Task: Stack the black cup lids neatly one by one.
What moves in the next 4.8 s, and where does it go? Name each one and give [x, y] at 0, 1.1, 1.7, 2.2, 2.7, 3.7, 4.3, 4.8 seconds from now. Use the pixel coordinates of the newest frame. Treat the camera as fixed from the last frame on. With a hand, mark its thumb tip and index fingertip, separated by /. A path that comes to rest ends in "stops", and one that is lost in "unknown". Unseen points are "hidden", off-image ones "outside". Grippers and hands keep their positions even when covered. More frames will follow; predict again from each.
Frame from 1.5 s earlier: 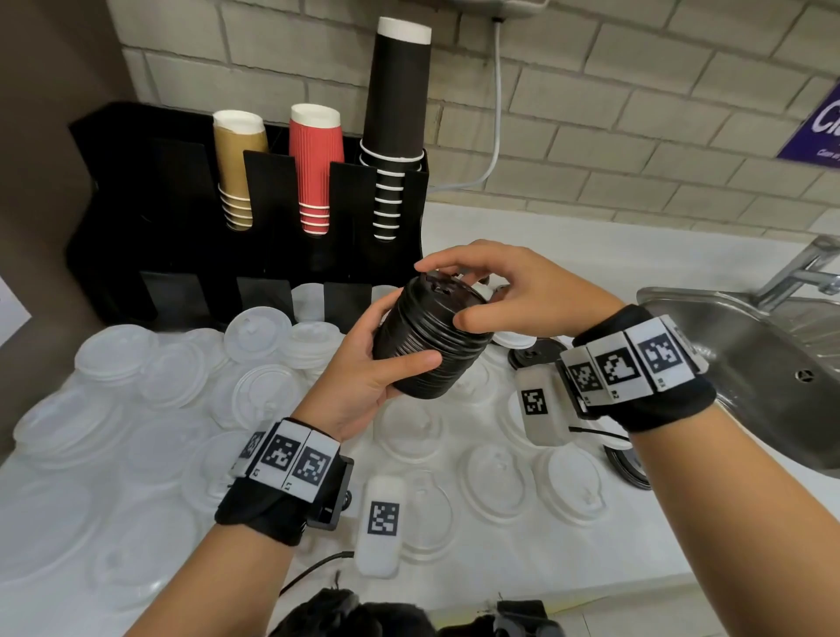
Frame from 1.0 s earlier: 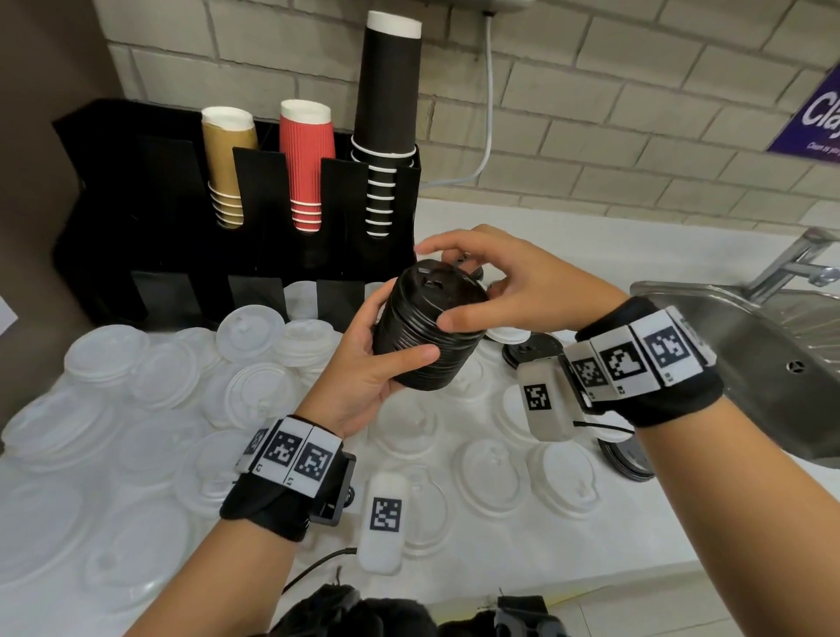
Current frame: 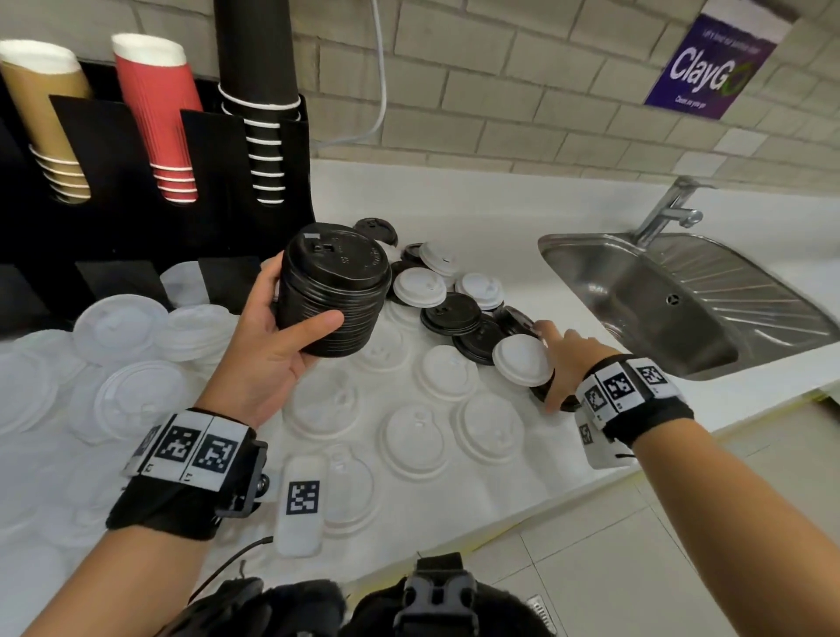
stack of black cup lids: [333, 294] [356, 296] [343, 292] [321, 279] [334, 283] [317, 273] [311, 270] [311, 266]
black cup lid: [554, 391] [360, 242] [344, 239] [334, 239] [353, 247] hidden hidden hidden
black cup lid: [451, 314] [451, 314] [451, 314] [451, 314] [447, 316] [327, 225] [312, 224] [308, 222]
left hand: [335, 323]/[314, 252] [361, 328]/[344, 254] [349, 322]/[323, 249] [328, 305]/[290, 241] [344, 309]/[299, 247] [327, 307]/[291, 235] [317, 299]/[285, 228] [307, 289]/[277, 226]
right hand: [550, 417]/[540, 332] [373, 289]/[357, 211] [363, 282]/[344, 192] [474, 351]/[488, 309] [440, 329]/[452, 291] [336, 243]/[300, 178] [322, 253]/[293, 177] [472, 356]/[466, 308]

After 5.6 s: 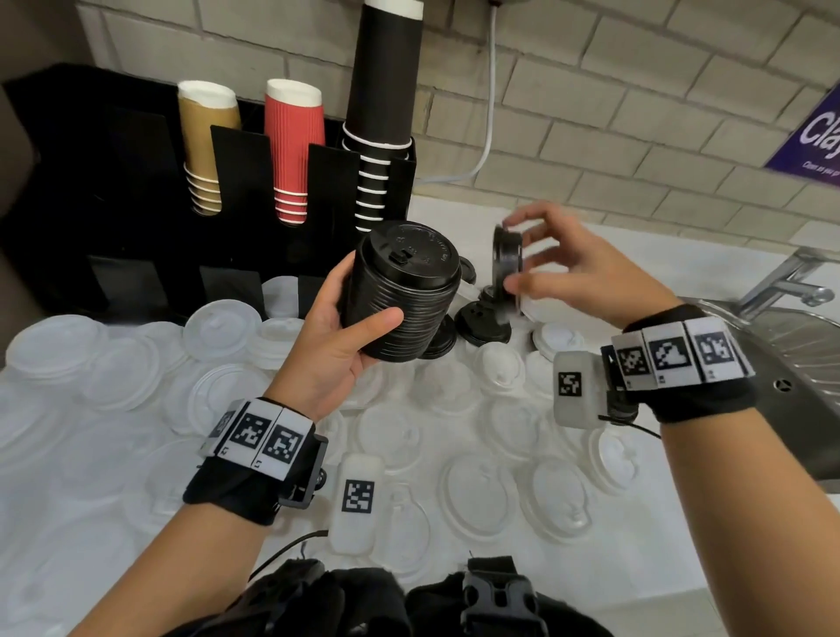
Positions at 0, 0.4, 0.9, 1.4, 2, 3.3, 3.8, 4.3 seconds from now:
stack of black cup lids: [402, 294] [405, 299] [407, 307] [397, 298] [393, 301] [338, 271] [330, 272] [343, 275]
black cup lid: [505, 269] [434, 253] [431, 264] [412, 256] [409, 260] hidden hidden hidden
black cup lid: hidden hidden hidden [605, 395] [589, 328] [343, 219] [339, 218] [351, 224]
black cup lid: [440, 338] [440, 338] [440, 338] [440, 338] [440, 338] [440, 338] [440, 338] [422, 327]
left hand: [397, 317]/[374, 252] [404, 328]/[386, 257] [405, 332]/[390, 261] [392, 322]/[373, 253] [390, 321]/[369, 259] [333, 299]/[302, 236] [327, 297]/[295, 234] [338, 300]/[307, 239]
right hand: [500, 290]/[504, 229] [435, 265]/[414, 208] [421, 280]/[402, 212] [568, 378]/[601, 365] [574, 334]/[573, 301] [436, 260]/[437, 243] [418, 319]/[419, 281] [426, 343]/[416, 302]

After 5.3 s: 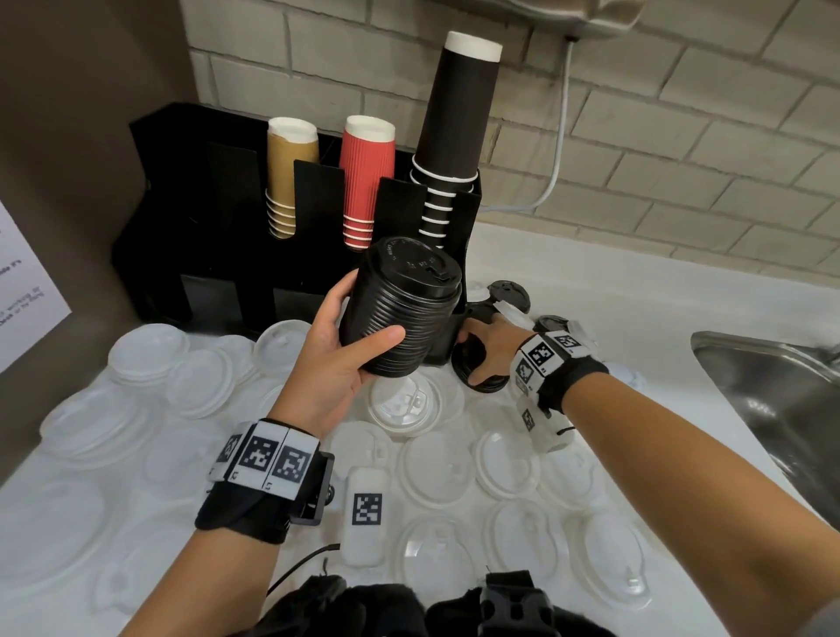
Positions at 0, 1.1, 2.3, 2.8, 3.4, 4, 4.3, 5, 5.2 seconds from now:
stack of black cup lids: [400, 309] [421, 324] [413, 307] [412, 316] [422, 319] [421, 317] [410, 307] [414, 306] [417, 305]
black cup lid: [475, 363] [452, 277] [429, 263] hidden hidden hidden hidden hidden hidden
black cup lid: hidden hidden [539, 310] [461, 261] [454, 274] [451, 272] [429, 260] [435, 261] [440, 261]
left hand: [397, 335]/[371, 271] [423, 352]/[405, 279] [402, 339]/[382, 270] [410, 345]/[388, 276] [416, 355]/[394, 280] [416, 356]/[392, 281] [403, 342]/[374, 274] [407, 340]/[382, 273] [408, 342]/[384, 272]
right hand: [468, 382]/[460, 339] [439, 295]/[426, 250] [528, 313]/[545, 280] [468, 288]/[452, 216] [458, 304]/[418, 203] [455, 298]/[430, 209] [598, 296]/[599, 284] [595, 376]/[593, 331] [596, 390]/[604, 361]

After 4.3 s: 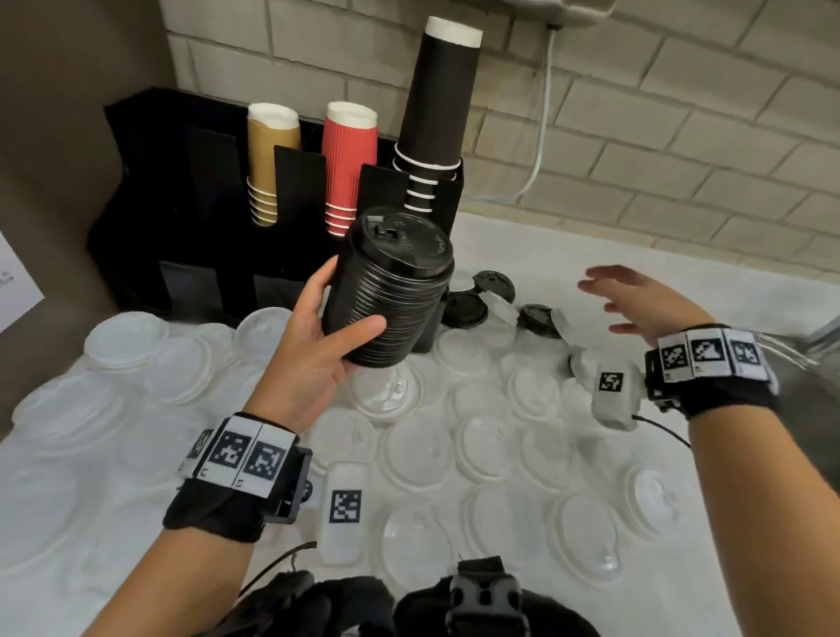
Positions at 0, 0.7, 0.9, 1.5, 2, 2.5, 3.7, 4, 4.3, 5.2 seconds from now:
stack of black cup lids: [387, 290] [391, 289] [394, 288] [403, 299] [417, 304] [413, 303] [383, 281] [390, 280] [391, 281] [400, 297]
black cup lid: [403, 242] [407, 242] [411, 242] [424, 253] hidden hidden hidden hidden hidden hidden
black cup lid: hidden [595, 377] [596, 376] [519, 272] [455, 251] [441, 252] [399, 234] [408, 231] [410, 232] hidden
black cup lid: [538, 320] [538, 320] [538, 320] [538, 320] hidden hidden [542, 339] [537, 348] [537, 347] [433, 235]
left hand: [380, 324]/[352, 258] [383, 323]/[360, 257] [384, 324]/[362, 256] [394, 332]/[372, 262] [409, 345]/[394, 265] [407, 344]/[386, 268] [368, 318]/[346, 255] [377, 318]/[357, 253] [377, 321]/[358, 254] [392, 338]/[366, 267]
right hand: [576, 282]/[578, 271] [575, 362]/[574, 318] [577, 376]/[585, 348] [523, 291]/[511, 233] [462, 278]/[416, 201] [434, 277]/[408, 189] [526, 344]/[532, 313] [537, 335]/[526, 300] [543, 370]/[519, 331] [447, 258]/[413, 187]

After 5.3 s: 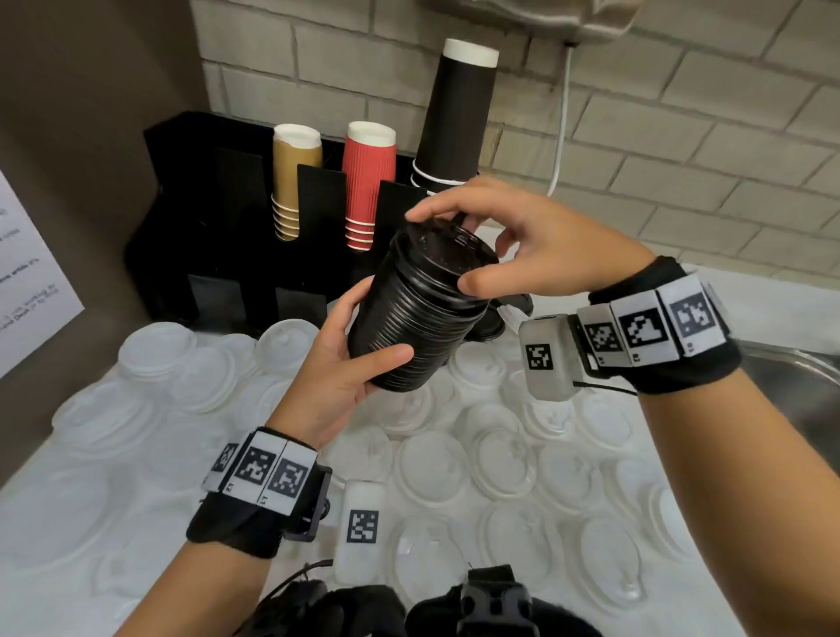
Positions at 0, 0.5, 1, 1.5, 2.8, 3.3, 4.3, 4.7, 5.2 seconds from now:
stack of black cup lids: [419, 310] [402, 301] [380, 286] [372, 287] [415, 312] [413, 311] [371, 270] [366, 273] [367, 277]
black cup lid: [449, 259] [419, 250] [395, 237] [386, 239] hidden hidden hidden hidden hidden
black cup lid: [486, 324] [486, 324] [474, 322] [482, 319] [445, 258] [441, 259] [381, 218] [374, 223] [378, 230]
left hand: [409, 357]/[385, 282] [392, 342]/[367, 274] [367, 326]/[342, 263] [360, 326]/[335, 267] [409, 358]/[387, 280] [405, 354]/[384, 279] [360, 318]/[332, 259] [359, 320]/[327, 264] [355, 324]/[330, 268]
right hand: [460, 279]/[414, 217] [435, 246]/[420, 191] [476, 339]/[478, 323] [468, 320]/[479, 307] [452, 289]/[434, 227] [435, 291]/[426, 230] [491, 305]/[507, 298] [487, 313]/[505, 284] [497, 291]/[520, 279]

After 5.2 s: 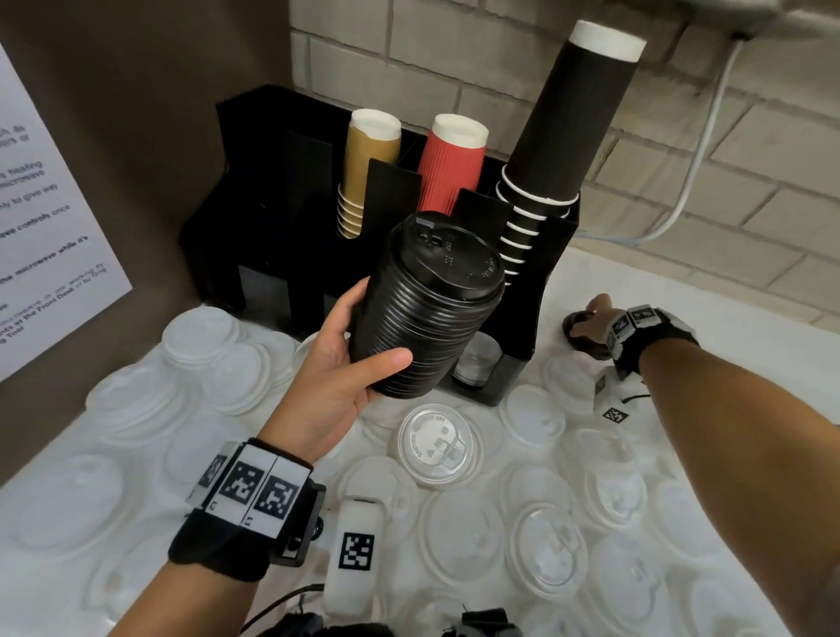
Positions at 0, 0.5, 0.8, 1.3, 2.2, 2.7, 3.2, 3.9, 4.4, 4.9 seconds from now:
stack of black cup lids: [425, 306] [445, 333] [441, 366] [431, 383] [162, 171] [42, 126] [31, 112] outside [50, 141] outside
black cup lid: [449, 255] [477, 276] hidden hidden hidden hidden hidden hidden hidden hidden
black cup lid: [584, 334] [644, 263] [537, 333] [481, 340] [155, 40] outside outside outside outside outside
white cup lid: hidden hidden hidden hidden hidden hidden [150, 359] [114, 376] [174, 375] [174, 375]
left hand: [401, 362]/[385, 287] [423, 383]/[407, 305] [421, 417]/[405, 325] [417, 440]/[404, 338] [110, 243]/[130, 164] outside/[11, 127] outside outside outside/[27, 139] outside
right hand: [571, 323]/[600, 312] [678, 244]/[661, 241] [545, 346]/[562, 286] [489, 351]/[478, 302] [162, 506]/[130, 442] [89, 474]/[83, 455] [164, 406]/[130, 334] [151, 421]/[125, 324] [216, 590]/[147, 489] [149, 601]/[79, 500]

